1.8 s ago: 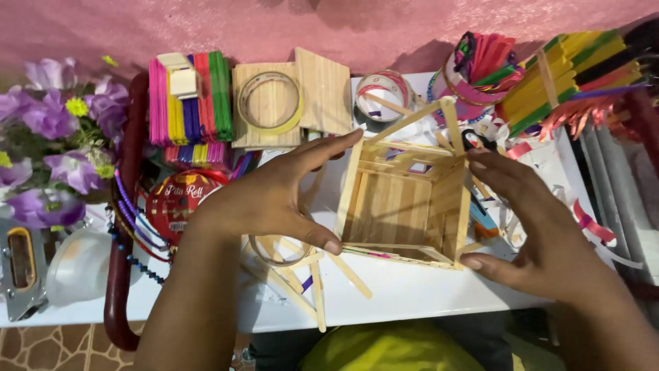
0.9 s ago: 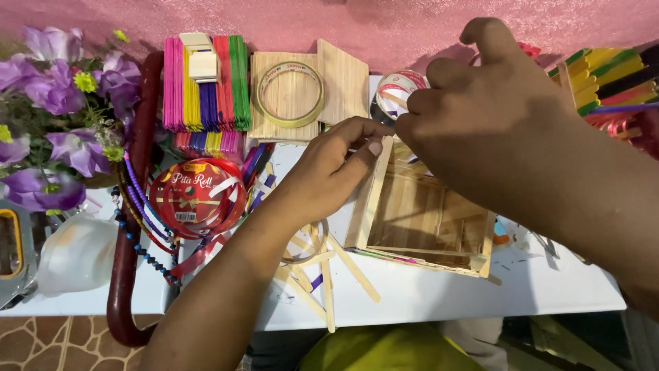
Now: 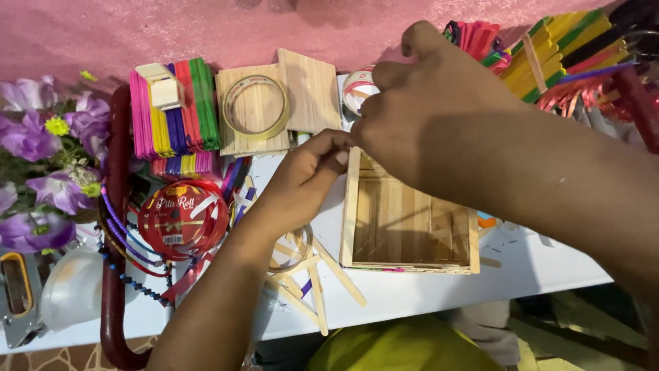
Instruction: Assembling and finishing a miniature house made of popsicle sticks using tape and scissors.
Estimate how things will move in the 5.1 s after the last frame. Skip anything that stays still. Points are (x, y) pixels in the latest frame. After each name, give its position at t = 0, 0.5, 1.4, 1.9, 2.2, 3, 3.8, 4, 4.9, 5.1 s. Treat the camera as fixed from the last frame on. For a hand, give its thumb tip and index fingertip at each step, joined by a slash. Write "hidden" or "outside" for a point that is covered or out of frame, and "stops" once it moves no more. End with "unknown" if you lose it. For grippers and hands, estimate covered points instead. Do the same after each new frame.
miniature popsicle stick house: (410, 209) (412, 211) (413, 211) (411, 211) (407, 214) (402, 222) (414, 217) (420, 213) stops
left hand: (345, 155)/(362, 144) (353, 150)/(357, 160) (341, 153)/(357, 162) (340, 162)/(352, 165) (346, 170)/(352, 163) (351, 163)/(355, 153) (355, 167)/(361, 151) (358, 168)/(363, 152) (354, 159)/(364, 156) (354, 159)/(364, 158)
right hand: (412, 143)/(409, 151) (404, 163)/(403, 168) (404, 163)/(401, 166) (369, 148)/(373, 151) (380, 131)/(377, 143) (395, 128)/(403, 148) (400, 122)/(404, 145) (403, 116)/(405, 142) (392, 125)/(391, 156) (390, 138)/(384, 158)

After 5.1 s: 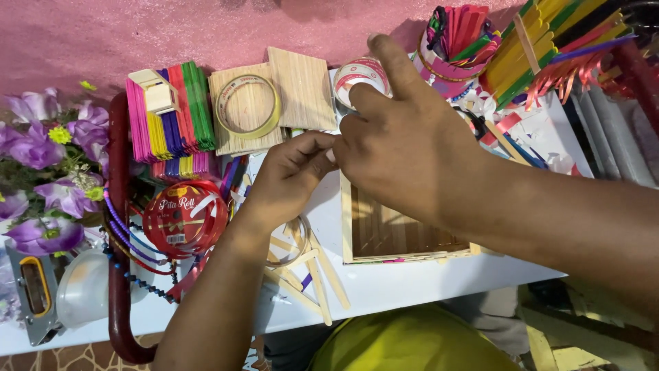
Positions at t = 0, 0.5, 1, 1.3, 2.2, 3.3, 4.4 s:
miniature popsicle stick house: (406, 202) (408, 203) (404, 201) (405, 200) (403, 200) (410, 192) (412, 217)
left hand: (338, 153)/(349, 150) (339, 154)/(347, 151) (339, 156)/(348, 149) (338, 155)/(347, 151) (337, 155)/(346, 147) (352, 156)/(353, 150) (335, 282)/(335, 166)
right hand: (370, 129)/(365, 149) (383, 141)/(379, 156) (375, 133)/(375, 148) (365, 129)/(372, 150) (363, 126)/(366, 145) unknown

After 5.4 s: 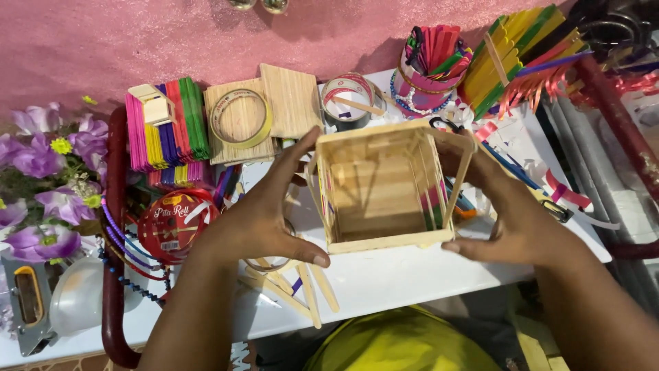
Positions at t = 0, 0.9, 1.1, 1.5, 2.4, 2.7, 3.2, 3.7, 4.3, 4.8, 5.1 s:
plain wooden popsicle stick: hidden (449, 231) (466, 227) (518, 218) (392, 230) (398, 219) (396, 215) (390, 222) stops
left hand: (326, 261)/(313, 133) (296, 174)/(308, 171) (302, 178)/(307, 158) (298, 172)/(299, 156) (338, 239)/(340, 236) (333, 230)/(334, 226) (322, 211)/(329, 201) (326, 219)/(329, 215) (333, 221)/(330, 216) stops
right hand: (446, 246)/(442, 138) (472, 245)/(474, 230) (488, 242)/(490, 237) (571, 224)/(571, 218) (448, 238)/(448, 229) (470, 219)/(468, 212) (468, 218)/(462, 210) (461, 223)/(458, 214) (457, 224)/(450, 217) stops

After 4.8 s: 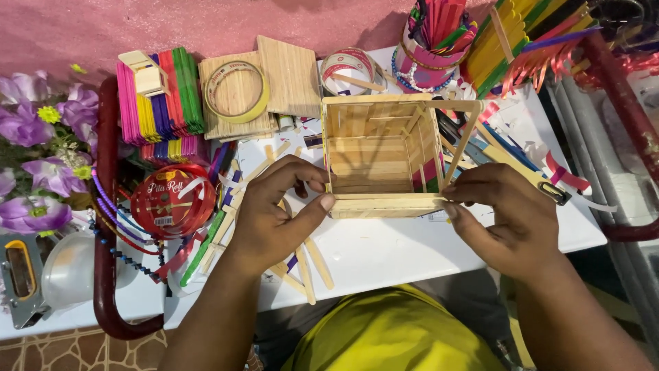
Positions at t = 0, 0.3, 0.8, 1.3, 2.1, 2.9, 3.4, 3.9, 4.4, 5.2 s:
left hand: (330, 195)/(326, 185) (331, 197)/(327, 185) (330, 196)/(320, 193) (333, 199)/(319, 195) (338, 200)/(332, 198) (385, 235)/(385, 230) (446, 201)/(441, 201) (441, 201)/(442, 199) (442, 195)/(430, 201) (446, 203)/(441, 189)
right hand: (448, 205)/(449, 196) (452, 203)/(450, 195) (455, 202)/(452, 194) (447, 210)/(448, 199) (446, 211)/(448, 203) (564, 198)/(565, 199) (489, 194)/(484, 182) (448, 215)/(450, 206) stops

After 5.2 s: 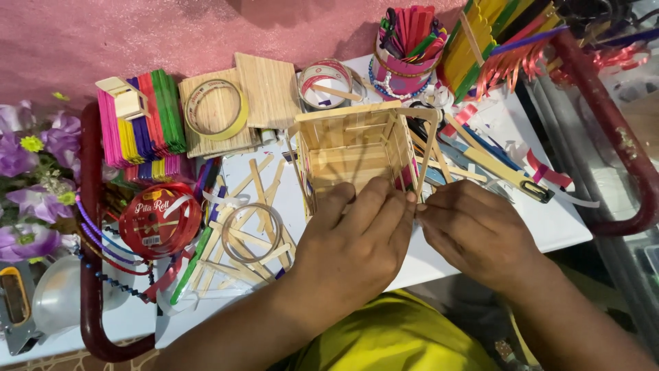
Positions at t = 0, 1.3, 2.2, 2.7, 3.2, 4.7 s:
left hand: (410, 210)/(407, 195) (384, 213)/(382, 222) (387, 214)/(379, 226) (385, 216)/(380, 222) (382, 229)/(384, 225) (353, 258)/(350, 252)
right hand: (421, 220)/(423, 210) (420, 218)/(422, 208) (420, 220)/(423, 212) (423, 220)/(418, 207) (423, 222)/(419, 208) (496, 171)/(496, 163)

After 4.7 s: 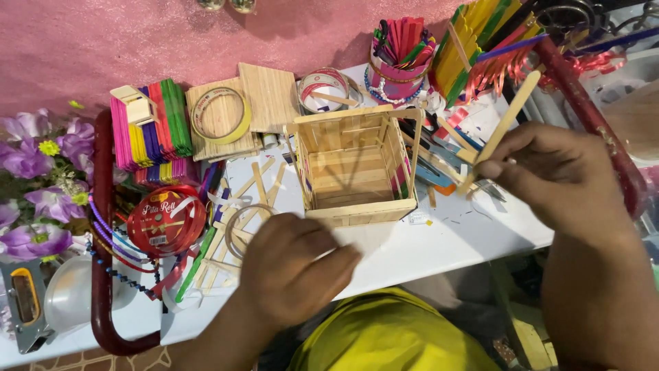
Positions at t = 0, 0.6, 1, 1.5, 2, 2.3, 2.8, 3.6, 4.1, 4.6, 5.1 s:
plain wooden popsicle stick: (500, 130) (449, 184) (423, 196) (414, 198) (456, 196) (436, 221) (451, 204) (474, 179) (451, 134) (449, 142) (457, 157)
left hand: (351, 251)/(348, 245) (306, 224)/(306, 211) (306, 221)/(303, 212) (308, 223)/(308, 214) (309, 217)/(303, 223) (311, 217)/(303, 226) (311, 220)/(307, 219) (308, 219)/(308, 213) (291, 208)/(292, 203) (288, 202)/(291, 199) (269, 185)/(274, 174)
right hand: (485, 169)/(484, 162) (455, 211)/(451, 198) (434, 216)/(429, 208) (427, 215)/(420, 205) (455, 214)/(453, 202) (443, 225)/(433, 224) (451, 223)/(443, 219) (466, 199)/(466, 196) (430, 137)/(420, 104) (423, 126)/(395, 114) (418, 165)/(411, 150)

